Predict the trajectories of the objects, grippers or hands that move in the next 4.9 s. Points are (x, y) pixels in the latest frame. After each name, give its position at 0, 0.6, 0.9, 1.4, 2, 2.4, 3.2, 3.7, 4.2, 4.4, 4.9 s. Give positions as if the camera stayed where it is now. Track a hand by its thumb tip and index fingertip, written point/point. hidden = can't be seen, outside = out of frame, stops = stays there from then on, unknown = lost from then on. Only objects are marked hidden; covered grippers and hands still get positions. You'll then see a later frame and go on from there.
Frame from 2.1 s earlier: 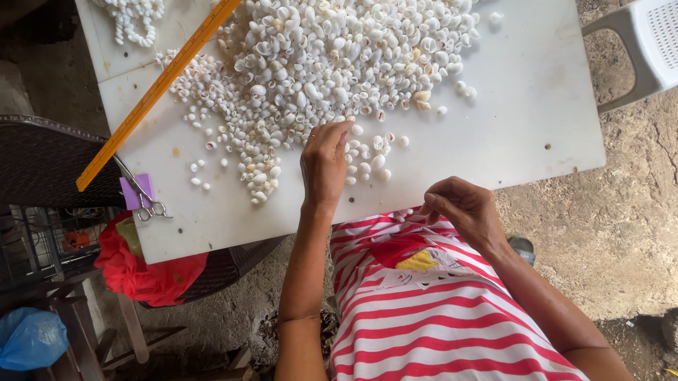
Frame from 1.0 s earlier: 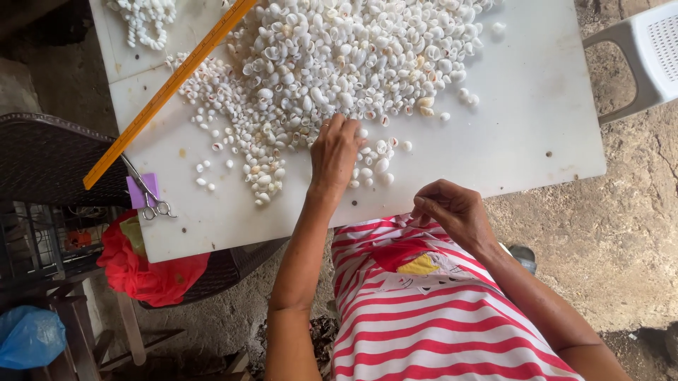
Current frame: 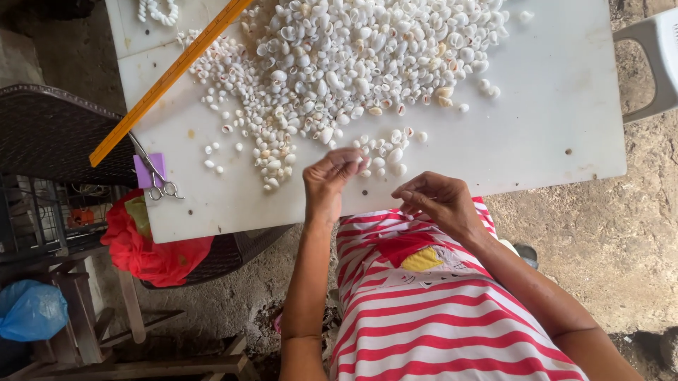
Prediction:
thread strung with white shells: (408, 217) (407, 223) (405, 220) (405, 219) (401, 227) (401, 230) (415, 221) (426, 212) (427, 203) stops
small white shell: (359, 160) (377, 184) (379, 189) (380, 191) (385, 202) (389, 210) hidden hidden hidden hidden hidden
left hand: (357, 162)/(356, 153) (375, 185)/(369, 159) (377, 189)/(371, 166) (378, 193)/(373, 175) (388, 203)/(389, 202) (387, 206)/(388, 206) (430, 157)/(435, 132) (339, 118)/(341, 112) outside outside outside
right hand: (402, 197)/(398, 197) (393, 204)/(388, 207) (391, 206)/(388, 207) (389, 204)/(386, 203) (392, 216)/(389, 211) (394, 220)/(392, 219) (416, 214)/(411, 213) (424, 162)/(418, 162) (425, 155)/(421, 159) stops

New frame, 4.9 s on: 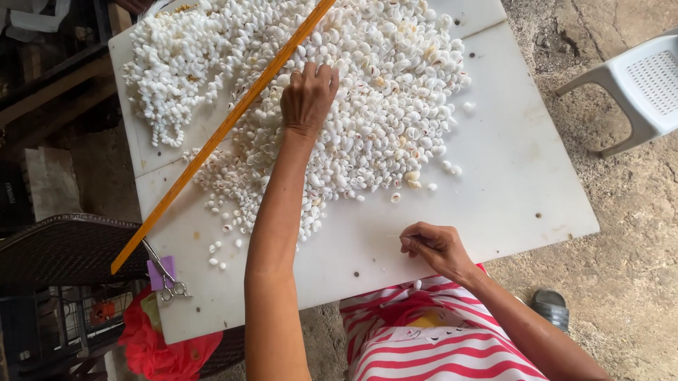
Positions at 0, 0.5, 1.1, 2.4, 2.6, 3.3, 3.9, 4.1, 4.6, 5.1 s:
thread strung with white shells: (416, 286) (416, 285) (417, 285) (411, 294) (411, 295) (413, 295) (421, 311) (419, 307) (414, 298) (409, 303)
small white shell: hidden hidden hidden (377, 202) (380, 206) (395, 242) hidden hidden hidden hidden
small white shell: hidden hidden hidden hidden hidden hidden hidden hidden (381, 216) (388, 235)
left hand: (334, 70)/(324, 78) (367, 177)/(358, 191) (368, 191)/(360, 184) (372, 197)/(374, 190) (376, 199)/(378, 194) (395, 220)/(394, 218) (390, 110)/(393, 118) (393, 110)/(396, 113) (383, 215)/(381, 204) (391, 236)/(385, 218)
right hand: (405, 240)/(404, 244) (405, 239)/(399, 241) (409, 235)/(402, 235) (390, 234)/(388, 235) (387, 229)/(386, 231) (388, 243)/(391, 217) (402, 335)/(402, 335) (403, 323)/(397, 327) (401, 264)/(401, 268) (396, 258)/(396, 262)

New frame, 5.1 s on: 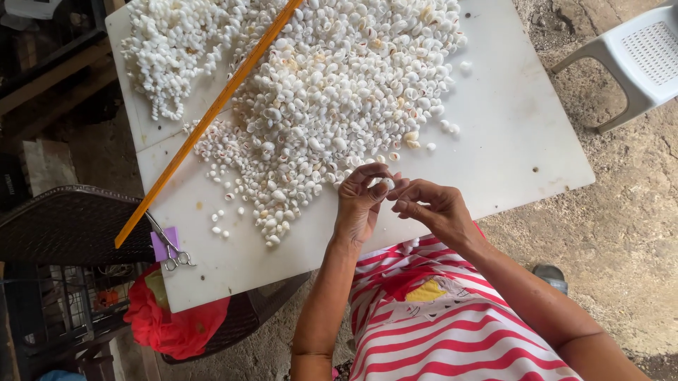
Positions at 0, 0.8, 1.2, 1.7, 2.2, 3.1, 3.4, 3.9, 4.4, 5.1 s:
small white shell: hidden hidden hidden hidden hidden hidden hidden (352, 197) (360, 211) (364, 217)
left hand: (390, 184)/(385, 169) (360, 214)/(363, 213) (363, 190)/(350, 189) (364, 210)/(355, 198) (368, 219)/(356, 201) (338, 189)/(340, 181) (342, 187)/(343, 176) (348, 199)/(348, 191) (358, 211)/(358, 199) (360, 217)/(362, 207)
right hand: (395, 202)/(396, 209) (391, 255)/(387, 256) (392, 257)/(385, 255) (384, 240)/(383, 244) (384, 239)/(381, 243) (392, 235)/(387, 234) (391, 232)/(388, 231) (379, 227)/(379, 230) (376, 234)/(374, 236) (378, 236)/(377, 239)

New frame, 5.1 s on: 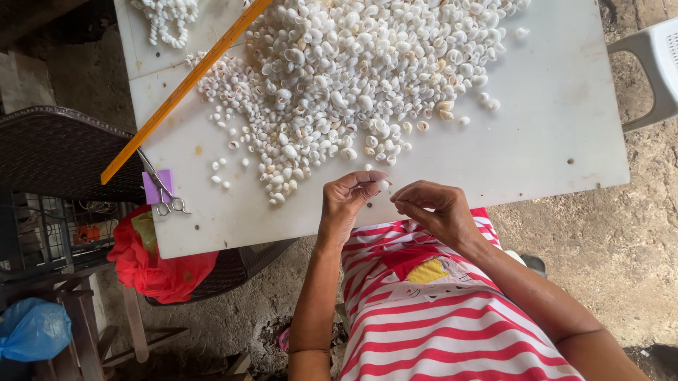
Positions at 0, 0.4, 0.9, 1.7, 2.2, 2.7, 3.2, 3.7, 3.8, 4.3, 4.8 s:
small white shell: hidden hidden hidden hidden (386, 164) (390, 176) (400, 198) hidden hidden hidden hidden
left hand: (379, 184)/(382, 174) (378, 184)/(381, 173) (385, 189)/(387, 180) (374, 140)/(377, 138) (383, 166)/(383, 153) (385, 178)/(383, 158) (400, 195)/(399, 187) (337, 164)/(339, 164) (329, 150)/(330, 144) (352, 146)/(348, 133) (370, 165)/(377, 158)
right hand: (397, 207)/(395, 210) (397, 205)/(395, 208) (396, 199)/(394, 202) (398, 250)/(391, 247) (404, 203)/(400, 205) (400, 197)/(396, 198) (399, 211)/(397, 206) (393, 240)/(389, 240) (393, 243)/(389, 243) (400, 218)/(397, 216) (393, 196)/(391, 196)

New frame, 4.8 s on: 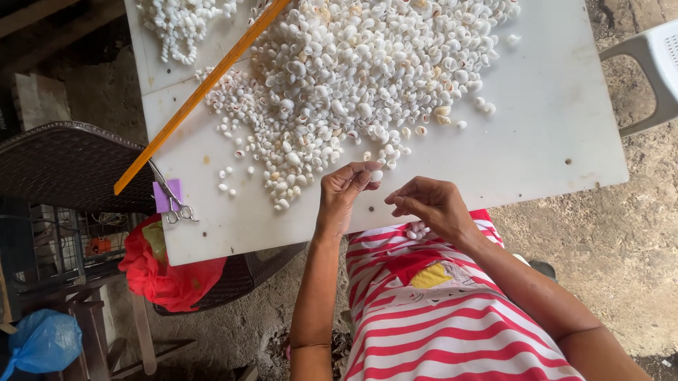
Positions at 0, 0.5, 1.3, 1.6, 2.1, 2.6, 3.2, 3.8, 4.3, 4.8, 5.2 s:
small white shell: hidden hidden hidden hidden (385, 175) (393, 191) hidden hidden hidden hidden hidden
small white shell: hidden hidden hidden hidden hidden hidden hidden hidden (382, 157) (390, 181) (403, 196)
left hand: (370, 171)/(376, 165) (380, 176)/(389, 173) (384, 154)/(388, 153) (380, 133)/(385, 130) (386, 178)/(384, 164) (398, 196)/(394, 174) (395, 189)/(396, 190) (379, 142)/(385, 146) (380, 156)/(382, 150) (390, 185)/(382, 162) (402, 199)/(401, 187)
right hand: (392, 200)/(391, 201) (392, 202)/(390, 201) (403, 221)/(397, 222) (405, 233)/(400, 234) (400, 207)/(398, 213) (396, 203)/(395, 205) (403, 219)/(398, 219) (415, 221)/(408, 220) (415, 206)/(411, 208) (407, 209)/(403, 211) (404, 205)/(402, 206)

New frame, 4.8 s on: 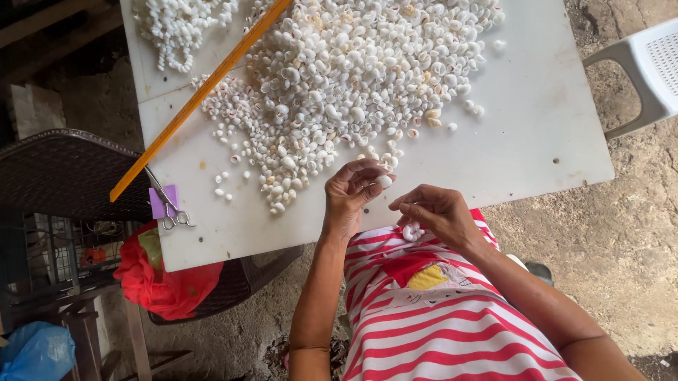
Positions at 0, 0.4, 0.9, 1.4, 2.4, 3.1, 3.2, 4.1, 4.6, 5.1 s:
small white shell: (383, 181) (397, 194) hidden hidden hidden hidden hidden hidden hidden hidden
small white shell: hidden hidden hidden hidden (363, 186) (324, 183) (325, 182) hidden hidden hidden
small white shell: hidden hidden hidden hidden hidden hidden hidden hidden (358, 190) (334, 176)
left hand: (384, 185)/(376, 162) (396, 198)/(394, 186) (387, 206)/(387, 206) (333, 158)/(328, 155) (355, 187)/(357, 178) (315, 174)/(313, 164) (321, 171)/(314, 159) (327, 173)/(322, 160) (351, 187)/(353, 178) (335, 176)/(334, 171)
right hand: (400, 207)/(397, 210) (398, 204)/(396, 205) (392, 229)/(389, 230) (394, 233)/(391, 237) (380, 213)/(378, 214) (385, 216)/(382, 216) (385, 216)/(382, 216) (381, 213)/(379, 214) (379, 215)/(377, 215) (399, 206)/(396, 204)

